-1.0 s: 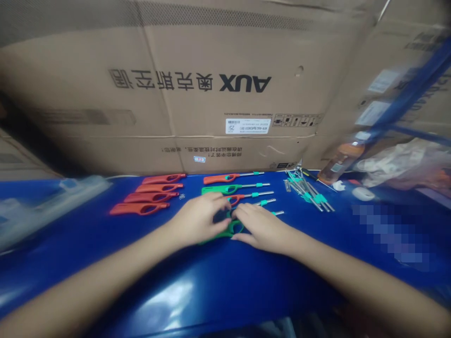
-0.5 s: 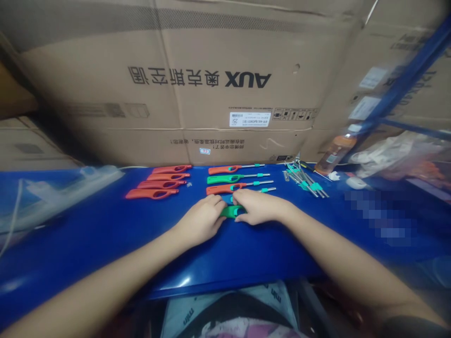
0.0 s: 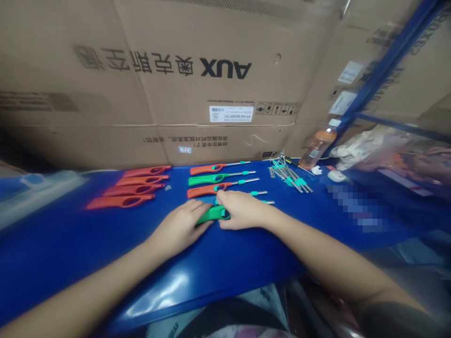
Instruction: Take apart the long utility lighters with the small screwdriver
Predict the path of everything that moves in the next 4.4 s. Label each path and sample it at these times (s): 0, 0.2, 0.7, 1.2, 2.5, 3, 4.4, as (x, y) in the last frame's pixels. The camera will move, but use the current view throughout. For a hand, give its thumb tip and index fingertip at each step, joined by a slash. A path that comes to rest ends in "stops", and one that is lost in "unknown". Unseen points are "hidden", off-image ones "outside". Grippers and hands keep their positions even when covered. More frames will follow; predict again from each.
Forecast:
green utility lighter: (213, 214) (216, 208) (187, 176) (203, 200) (191, 204) (213, 214) (148, 176)
lighter nozzle and wire assembly: hidden hidden (218, 202) (220, 199) (218, 199) (273, 146) hidden
left hand: (211, 221)/(215, 213) (212, 217)/(212, 208) (190, 191)/(190, 192) (208, 209)/(202, 204) (209, 202)/(209, 201) (213, 223)/(209, 210) (153, 181)/(152, 172)
right hand: (222, 223)/(221, 210) (223, 218)/(222, 200) (224, 199)/(231, 205) (224, 194)/(225, 197) (206, 209)/(210, 202) (270, 155)/(271, 153) (228, 210)/(226, 198)

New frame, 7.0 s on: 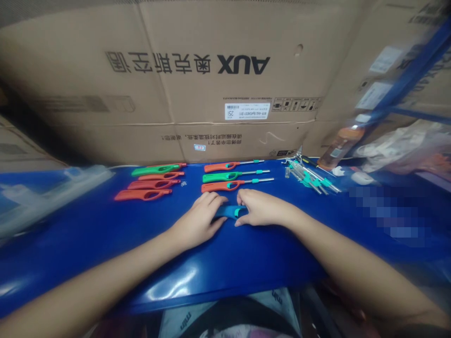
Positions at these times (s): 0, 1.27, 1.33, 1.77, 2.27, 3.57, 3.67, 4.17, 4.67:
blue utility lighter: (229, 211) (218, 193) (216, 187) (207, 175) hidden (207, 185) (209, 189) (219, 204) (223, 211)
lighter nozzle and wire assembly: hidden hidden hidden (230, 196) (230, 194) (232, 196) (233, 198) (242, 204) (251, 205)
left hand: (225, 217)/(229, 208) (217, 198)/(217, 192) (213, 194)/(214, 189) (208, 189)/(208, 185) unknown
right hand: (238, 226)/(240, 207) (234, 201)/(240, 186) (235, 202)/(239, 190) (237, 197)/(236, 196) (238, 194)/(243, 201) (218, 215)/(229, 197) (219, 211)/(227, 200) (233, 221)/(242, 210) (231, 227)/(229, 210)

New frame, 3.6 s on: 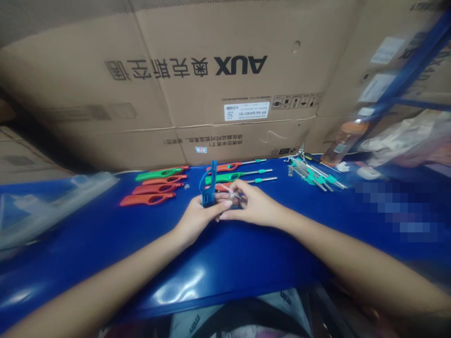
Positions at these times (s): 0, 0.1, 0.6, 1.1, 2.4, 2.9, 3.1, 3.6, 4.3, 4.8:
blue utility lighter: (210, 188) (212, 191) (222, 205) (228, 212) (217, 208) (216, 211) (216, 206) (218, 210) (218, 211) (213, 207)
orange utility lighter: (223, 188) (223, 188) (223, 188) (223, 188) (223, 188) (223, 188) (223, 188) (223, 188) (239, 193) (245, 193)
lighter nozzle and wire assembly: (235, 197) (237, 199) (246, 204) (255, 205) (261, 171) (302, 160) (298, 160) hidden hidden hidden
left hand: (233, 202)/(231, 198) (233, 201)/(233, 204) (225, 213)/(225, 205) (225, 214)/(225, 204) (216, 214)/(216, 201) (213, 215)/(216, 201) (214, 212)/(213, 202) (216, 216)/(216, 206) (211, 217)/(217, 206) (213, 212)/(212, 206)
right hand: (223, 217)/(232, 198) (223, 213)/(230, 201) (237, 222)/(246, 211) (236, 228)/(233, 211) (263, 175)/(265, 176) (299, 168)/(301, 157) (295, 165)/(296, 156) (241, 198)/(232, 185) (247, 201)/(250, 191) (254, 204)/(258, 191)

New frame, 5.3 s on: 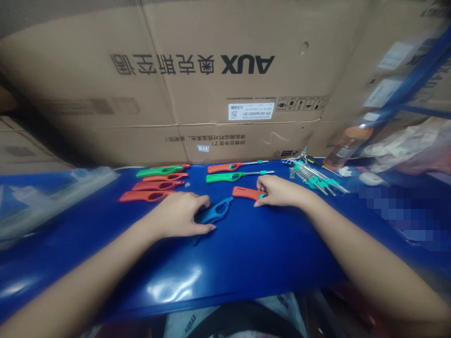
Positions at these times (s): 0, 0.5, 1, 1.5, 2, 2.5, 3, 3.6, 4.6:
blue utility lighter: (211, 214) (192, 187) (165, 177) stops
orange utility lighter: (249, 193) (253, 193) (244, 207) (234, 222) (234, 221) (234, 214) (232, 203) (215, 178) (219, 193)
lighter nozzle and wire assembly: hidden hidden hidden hidden hidden hidden hidden (239, 200) (242, 190)
left hand: (211, 225)/(205, 212) (187, 195)/(188, 187) (158, 180)/(167, 170) (232, 229)/(235, 224) (230, 228)/(232, 223) (232, 220)/(234, 211) (227, 209)/(229, 199) (211, 190)/(214, 191) (223, 202)/(220, 201)
right hand: (256, 206)/(260, 193) (261, 205)/(265, 194) (254, 217)/(254, 202) (239, 232)/(240, 218) (236, 234)/(240, 220) (233, 227)/(240, 211) (235, 217)/(243, 201) (243, 201)/(241, 202) (244, 190)/(245, 197)

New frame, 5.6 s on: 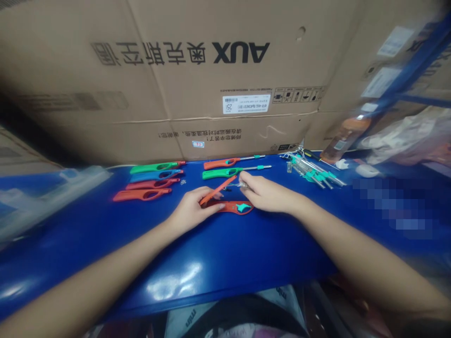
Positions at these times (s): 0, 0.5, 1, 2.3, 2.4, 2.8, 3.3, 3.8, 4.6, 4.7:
orange utility lighter: (216, 192) (216, 200) (223, 199) (206, 192) (207, 195) stops
lighter nozzle and wire assembly: (241, 185) (247, 188) (291, 160) (293, 173) (290, 172) (289, 161) hidden hidden hidden hidden
left hand: (226, 208)/(222, 200) (217, 211)/(210, 203) (219, 206)/(225, 192) (203, 199)/(206, 192) (203, 201)/(206, 195) (203, 202)/(205, 196) (205, 205)/(203, 194) (205, 201)/(204, 197) stops
right hand: (244, 193)/(245, 193) (250, 188)/(254, 189) (288, 163)/(294, 161) (288, 185)/(290, 182) (294, 191)/(292, 187) (289, 167)/(289, 162) (278, 171)/(280, 166) (268, 168)/(268, 160) (240, 194)/(228, 186) (240, 194)/(228, 185)

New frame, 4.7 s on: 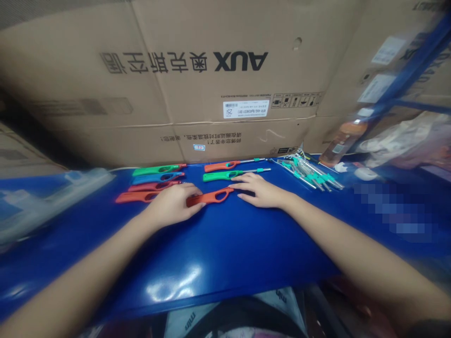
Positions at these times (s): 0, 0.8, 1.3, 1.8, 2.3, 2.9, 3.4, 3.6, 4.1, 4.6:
orange utility lighter: (209, 197) (211, 196) (212, 198) (156, 183) (154, 189) stops
green utility lighter: (221, 176) (221, 176) (221, 176) (223, 178) (225, 198) (226, 210) (228, 211) (228, 210) (221, 189) (207, 182)
left hand: (204, 202)/(201, 199) (207, 202)/(204, 197) (205, 205)/(203, 199) (146, 188)/(144, 182) (161, 186)/(158, 178) (221, 215)/(222, 209) (227, 218)/(231, 208) (227, 216)/(230, 207) (217, 197)/(219, 192) (214, 194)/(211, 191)
right hand: (239, 196)/(228, 188) (240, 195)/(233, 189) (240, 195)/(233, 185) (242, 189)/(238, 176) (245, 192)/(240, 190) (235, 220)/(240, 207) (233, 220)/(237, 209) (235, 219)/(236, 207) (237, 204)/(241, 201) (235, 197)/(239, 199)

